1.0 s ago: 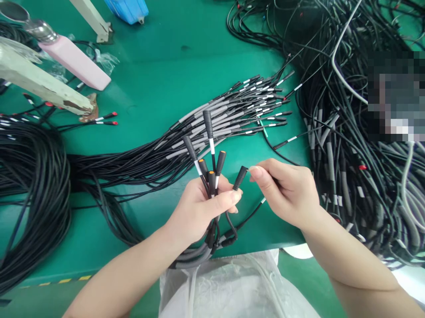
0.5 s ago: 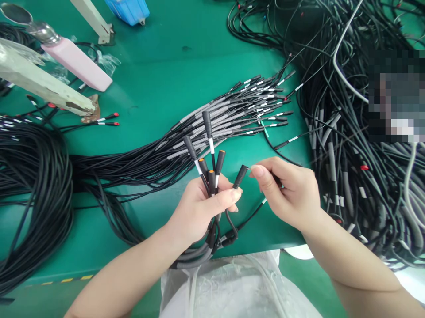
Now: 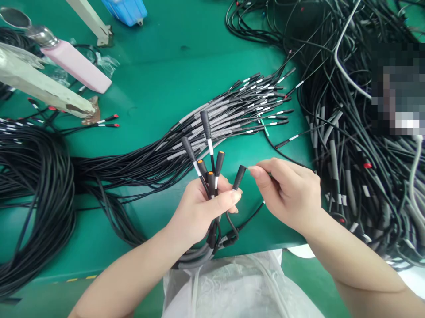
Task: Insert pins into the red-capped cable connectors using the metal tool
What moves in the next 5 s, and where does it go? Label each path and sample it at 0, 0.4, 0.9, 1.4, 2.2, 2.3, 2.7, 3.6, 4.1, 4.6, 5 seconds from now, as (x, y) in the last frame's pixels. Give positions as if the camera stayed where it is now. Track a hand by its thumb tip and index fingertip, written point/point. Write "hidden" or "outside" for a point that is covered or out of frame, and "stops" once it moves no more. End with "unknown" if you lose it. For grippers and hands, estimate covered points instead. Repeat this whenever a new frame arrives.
black cable harness with orange-tipped connectors: (211, 191) (211, 190) (210, 189) (210, 190) (209, 190) (210, 190) (210, 190) (211, 190) (222, 193) (211, 190) (212, 191)
metal snips tool: (274, 180) (275, 175) (268, 182) (271, 183) (269, 188) (270, 185) (268, 188) (272, 184) (271, 174) (270, 184) (270, 185)
left hand: (242, 193)/(231, 202) (241, 190)/(231, 200) (240, 188)/(230, 201) (240, 188)/(229, 200) (240, 188)/(229, 200) (239, 189)/(229, 201) (241, 189)/(229, 202) (241, 189)/(235, 200) (254, 198)/(245, 202) (243, 187)/(236, 196) (243, 188)/(237, 196)
right hand: (252, 167)/(257, 179) (257, 167)/(253, 180) (246, 176)/(250, 185) (246, 176)/(249, 186) (245, 180)/(248, 192) (246, 178)/(249, 188) (244, 179)/(247, 190) (251, 171)/(251, 180) (251, 173)/(251, 180) (246, 180)/(251, 185) (243, 183)/(250, 190)

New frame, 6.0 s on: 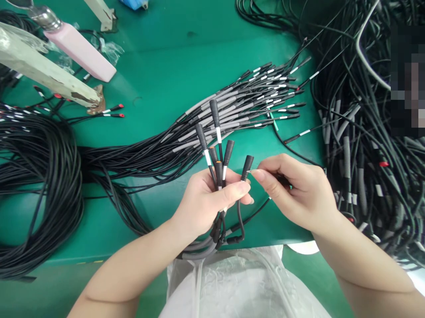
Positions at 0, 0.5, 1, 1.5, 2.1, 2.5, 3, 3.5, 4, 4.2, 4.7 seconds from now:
metal snips tool: (280, 179) (288, 174) (289, 173) (289, 175) (285, 179) (283, 178) (284, 180) (285, 182) (279, 181) (287, 179) (288, 175)
right hand: (253, 174)/(261, 181) (260, 166)/(267, 173) (262, 166)/(269, 175) (259, 169)/(266, 178) (259, 173)/(266, 183) (255, 171)/(264, 180) (255, 174)/(264, 183) (253, 176)/(262, 188) (254, 175)/(262, 184) (260, 170)/(267, 179) (264, 166)/(270, 173)

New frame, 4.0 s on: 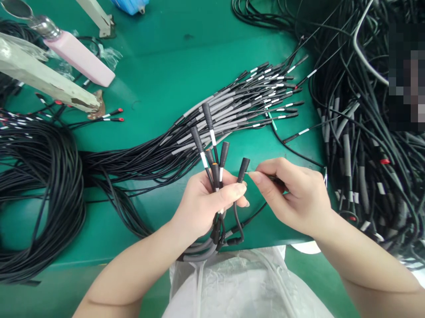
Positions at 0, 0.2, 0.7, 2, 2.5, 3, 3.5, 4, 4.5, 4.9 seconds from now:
black cable harness with orange-tipped connectors: (216, 184) (216, 183) (217, 185) (217, 186) (217, 187) (216, 187) (216, 186) (229, 189) (219, 186) (219, 185)
metal snips tool: (277, 182) (284, 179) (285, 176) (282, 177) (285, 178) (284, 176) (287, 177) (275, 175) (286, 176) (282, 180)
left hand: (248, 183)/(238, 192) (249, 185)/(238, 192) (249, 187)/(241, 195) (247, 190)/(239, 197) (249, 190)/(239, 198) (248, 188)/(236, 196) (248, 188)/(235, 193) (261, 191)/(251, 198) (251, 185)/(247, 191) (252, 186)/(244, 193)
right hand: (252, 176)/(260, 185) (257, 171)/(265, 180) (261, 166)/(267, 174) (261, 164)/(267, 174) (256, 170)/(263, 183) (258, 167)/(265, 176) (263, 166)/(268, 174) (256, 172)/(254, 178) (258, 174)/(265, 172) (256, 176)/(263, 180)

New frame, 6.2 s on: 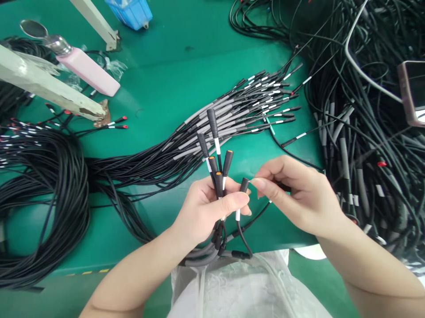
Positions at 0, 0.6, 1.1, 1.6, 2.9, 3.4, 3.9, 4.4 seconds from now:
black cable harness with orange-tipped connectors: (219, 191) (219, 190) (218, 191) (218, 191) (217, 192) (218, 192) (219, 194) (214, 205)
metal snips tool: (280, 185) (281, 185) (281, 185) (279, 185) (280, 185) (279, 185) (283, 176) (281, 183)
left hand: (249, 193)/(243, 199) (252, 194)/(243, 199) (250, 191)/(243, 196) (250, 191)/(242, 196) (250, 193)/(244, 196) (250, 195)/(244, 199) (247, 192)/(253, 201) (247, 204)/(252, 212)
right hand: (254, 183)/(260, 187) (257, 177)/(261, 185) (257, 182)/(263, 187) (256, 181)/(259, 188) (257, 182)/(264, 186) (255, 182)/(260, 187) (261, 170)/(262, 169) (273, 182)/(258, 175)

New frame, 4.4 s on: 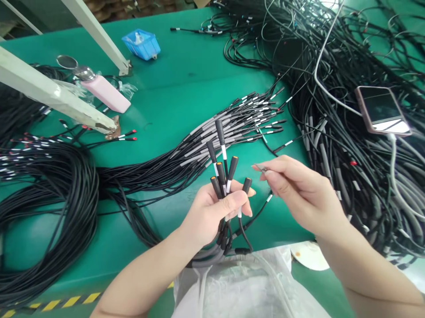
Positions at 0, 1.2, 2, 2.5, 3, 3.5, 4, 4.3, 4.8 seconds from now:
black cable harness with orange-tipped connectors: (222, 194) (227, 205) (229, 205) (231, 205) stops
metal snips tool: (274, 174) (292, 210) (295, 201) (297, 195) (298, 208) (295, 209) (295, 208) (294, 208) (293, 212)
left hand: (249, 190)/(253, 198) (261, 208)/(252, 215) (261, 207)/(253, 212) (262, 209)/(260, 214) (265, 209)/(260, 213) (266, 211)/(260, 217) (267, 210)/(260, 216) (267, 210)/(260, 216) (271, 222)/(254, 215)
right hand: (268, 174)/(256, 170) (272, 203)/(269, 202) (273, 200)/(273, 198) (277, 188)/(274, 184) (273, 201)/(276, 199) (271, 203)/(273, 203) (272, 202)/(276, 203) (271, 203)/(275, 204) (265, 204)/(276, 211)

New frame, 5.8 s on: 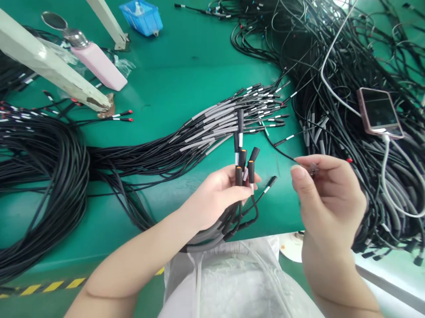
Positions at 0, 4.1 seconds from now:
black cable harness with orange-tipped connectors: (240, 183) (202, 189)
left hand: (259, 190)/(257, 182) (235, 192)/(225, 182)

